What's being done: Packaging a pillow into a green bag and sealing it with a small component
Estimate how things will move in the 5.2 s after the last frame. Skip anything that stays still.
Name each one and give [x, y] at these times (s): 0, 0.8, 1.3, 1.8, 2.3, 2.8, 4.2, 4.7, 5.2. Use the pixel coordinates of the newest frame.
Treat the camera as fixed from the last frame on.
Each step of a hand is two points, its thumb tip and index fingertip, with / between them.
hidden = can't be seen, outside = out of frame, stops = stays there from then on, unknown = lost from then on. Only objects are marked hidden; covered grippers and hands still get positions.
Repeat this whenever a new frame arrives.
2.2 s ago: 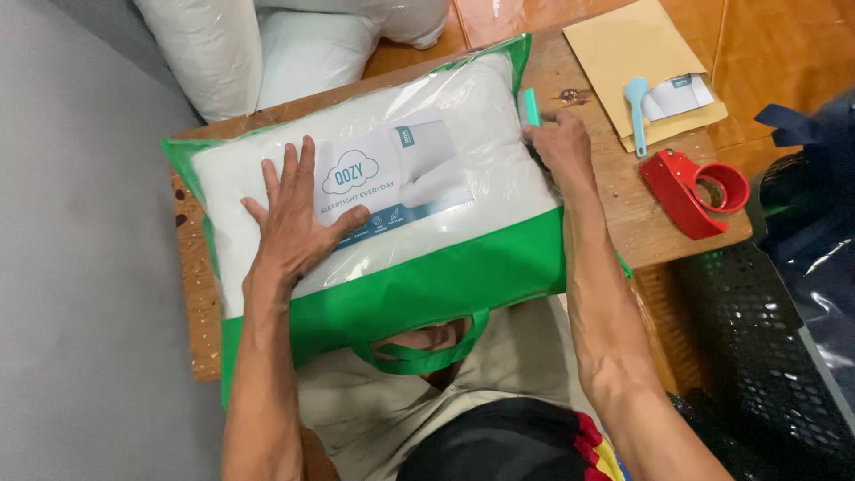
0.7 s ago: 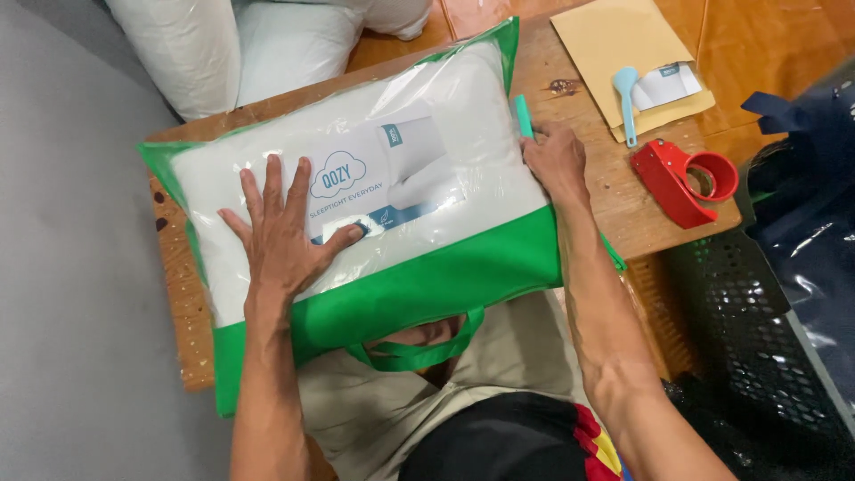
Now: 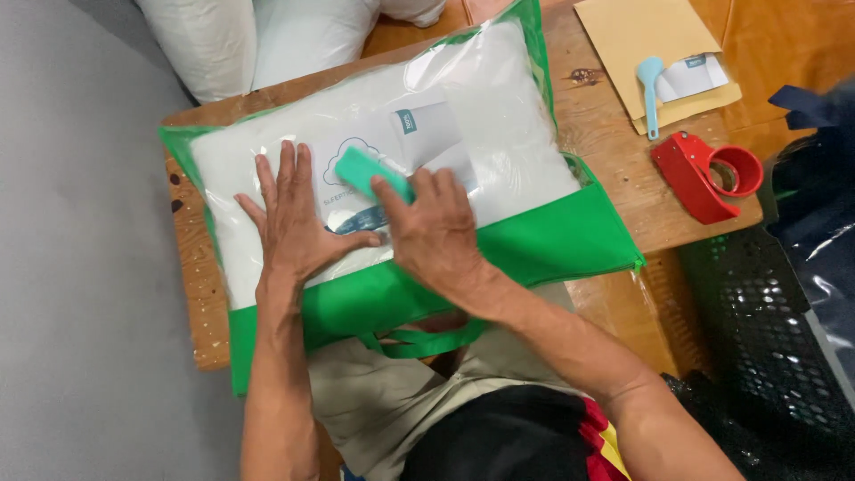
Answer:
teal scrub brush: [371, 178] [554, 126] [549, 110] [385, 174] [544, 103] [584, 89] [549, 122] [565, 123] [461, 182]
white pillow in green and clear bag: [390, 198] [388, 195] [393, 189] [403, 187] [401, 187] [400, 186] [401, 184] [401, 180] [400, 176]
left hand: [383, 239]/[303, 144] [326, 229]/[228, 153] [274, 243]/[219, 224] [406, 234]/[336, 153] [407, 242]/[335, 159] [406, 249]/[334, 164] [414, 265]/[336, 163] [403, 281]/[336, 162] [400, 291]/[332, 167]
right hand: [396, 211]/[375, 184] [554, 147]/[558, 129] [554, 130]/[552, 115] [390, 215]/[385, 173] [547, 125]/[550, 105] [574, 129]/[600, 93] [547, 143]/[553, 125] [558, 155]/[594, 108] [469, 222]/[458, 187]

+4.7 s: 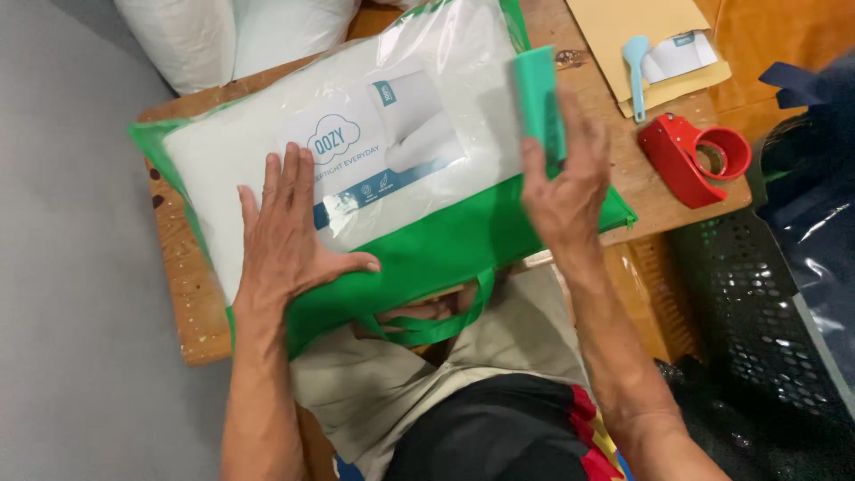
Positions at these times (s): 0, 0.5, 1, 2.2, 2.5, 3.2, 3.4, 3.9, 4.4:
teal scrub brush: [538, 107] [434, 170] [570, 131] [492, 172] [553, 152] [604, 131] [547, 128] [552, 151] [380, 243]
left hand: [379, 273]/[305, 151] [376, 282]/[302, 156] [365, 269]/[303, 159] [372, 252]/[303, 158] [374, 251]/[304, 158] [374, 251]/[302, 158] [370, 251]/[301, 161] [368, 241]/[261, 196] [378, 320]/[408, 307]
right hand: [533, 140]/[568, 91] [444, 211]/[431, 175] [577, 150]/[590, 120] [490, 208]/[500, 166] [546, 182]/[568, 140] [609, 158]/[615, 121] [554, 154]/[562, 112] [547, 193]/[592, 138] [414, 248]/[384, 223]

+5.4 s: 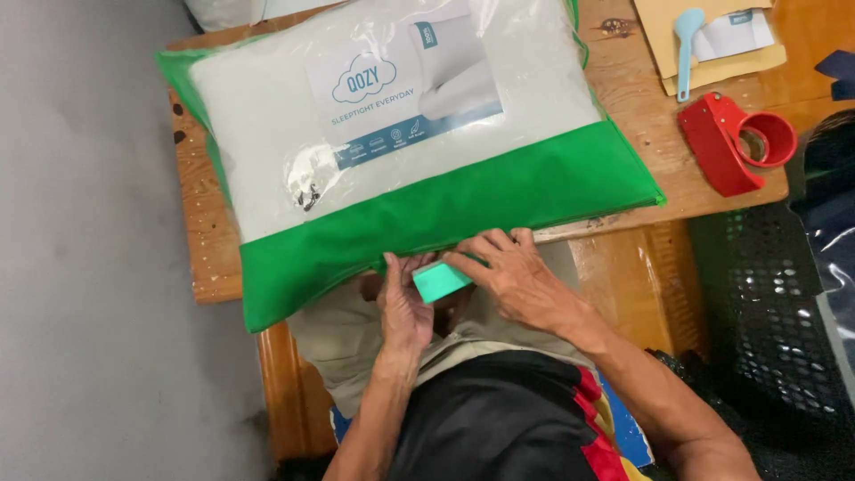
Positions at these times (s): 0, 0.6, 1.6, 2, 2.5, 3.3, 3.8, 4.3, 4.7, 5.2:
teal scrub brush: [444, 278] [473, 232] [629, 162] [584, 164] [590, 112] [628, 183] [685, 180] [416, 232] [379, 262] [398, 275]
left hand: [390, 252]/[408, 251] [414, 224]/[425, 220] [443, 241]/[445, 242] [445, 244]/[447, 257] [448, 243]/[447, 247] [445, 244]/[447, 251] [449, 244]/[451, 255] [450, 260]/[456, 254] [350, 293]/[406, 248] [376, 293]/[439, 279]
right hand: [479, 272]/[450, 260] [503, 228]/[482, 220] [599, 183]/[673, 146] [564, 190]/[589, 148] [587, 132]/[597, 93] [611, 207]/[636, 171] [668, 208]/[712, 166] [444, 249]/[422, 220] [397, 277]/[379, 259] [421, 281]/[394, 262]

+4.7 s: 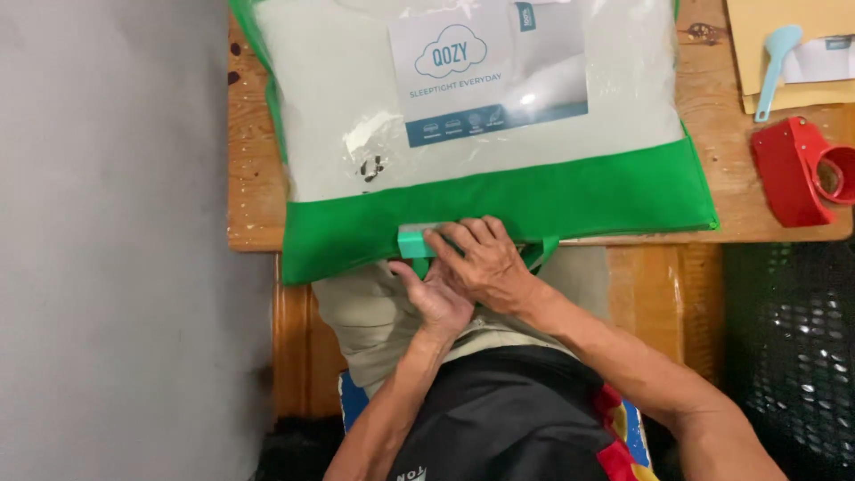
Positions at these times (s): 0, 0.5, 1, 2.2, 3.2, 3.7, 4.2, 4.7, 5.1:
teal scrub brush: [425, 240] [439, 256] [509, 134] [372, 246] [494, 52] [271, 117] [515, 103] [274, 141] [533, 144]
left hand: [387, 266]/[446, 230] [408, 270]/[474, 266] [368, 246]/[361, 258] [336, 253]/[376, 259] [478, 90]/[494, 50] [270, 129]/[265, 125] [511, 142]/[515, 90] [273, 154]/[258, 135] [514, 183]/[517, 135]
right hand: [441, 258]/[426, 237] [461, 265]/[438, 242] [509, 166]/[532, 120] [395, 269]/[380, 230] [577, 30]/outside stops

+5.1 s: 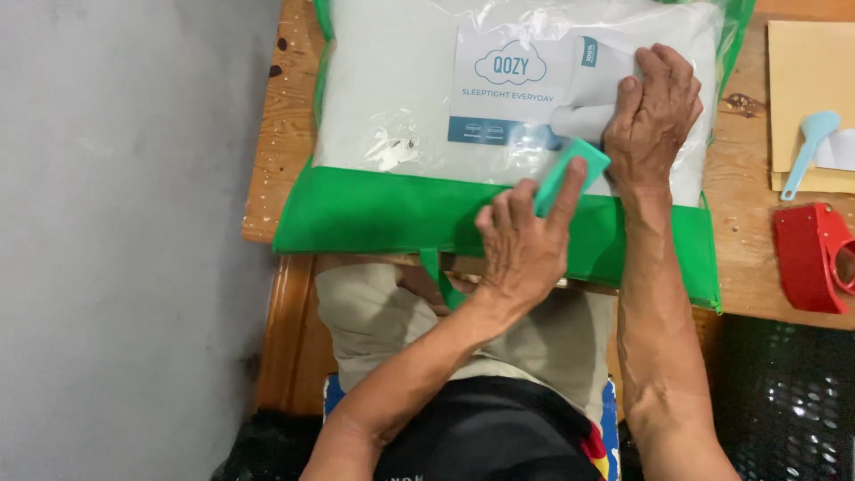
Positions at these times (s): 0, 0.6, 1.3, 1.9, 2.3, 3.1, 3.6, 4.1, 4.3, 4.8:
teal scrub brush: [569, 176] [319, 147] [388, 169] [303, 193] [399, 204] [265, 231] [312, 173] [243, 161] [314, 153] [302, 201]
left hand: [542, 212]/[557, 164] [319, 157]/[311, 139] [411, 187]/[372, 157] [328, 216]/[278, 194] [417, 221]/[378, 201] [290, 235]/[230, 238] [322, 190]/[289, 161] [252, 183]/[219, 153] [314, 159]/[317, 150] [324, 214]/[276, 201]

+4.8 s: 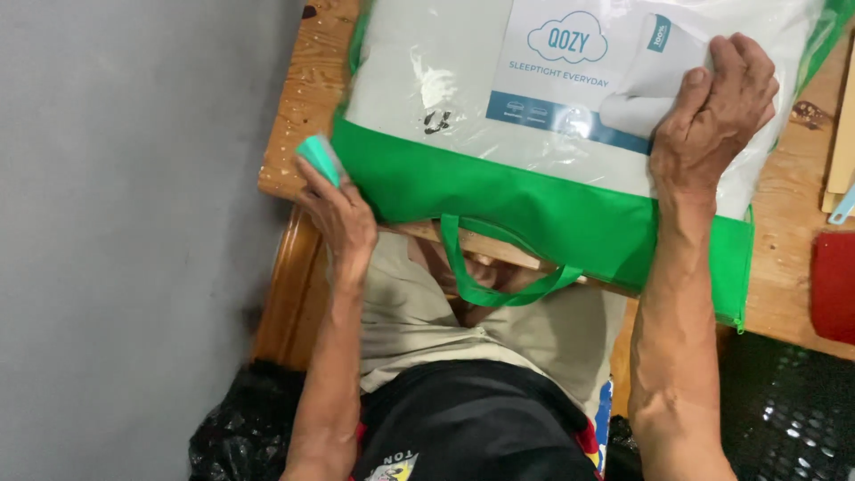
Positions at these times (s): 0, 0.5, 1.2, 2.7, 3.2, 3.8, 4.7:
teal scrub brush: [322, 163] [350, 186] [580, 227] [365, 11] [354, 35] outside [341, 1]
white pillow in green and clear bag: [558, 110] [555, 111] [553, 107] [566, 111] [564, 111] [547, 128] [546, 122]
left hand: [343, 179]/[295, 159] [374, 194]/[324, 176] [570, 246]/[551, 216] [367, 23]/outside [353, 49]/[365, 49] [332, 11]/outside [338, 2]/outside
right hand: [706, 69]/[711, 43] [702, 69]/[709, 41] [704, 68]/[712, 41] [694, 75]/[711, 42] [717, 92]/[812, 69] [723, 119]/[783, 109] [726, 111]/[787, 100]

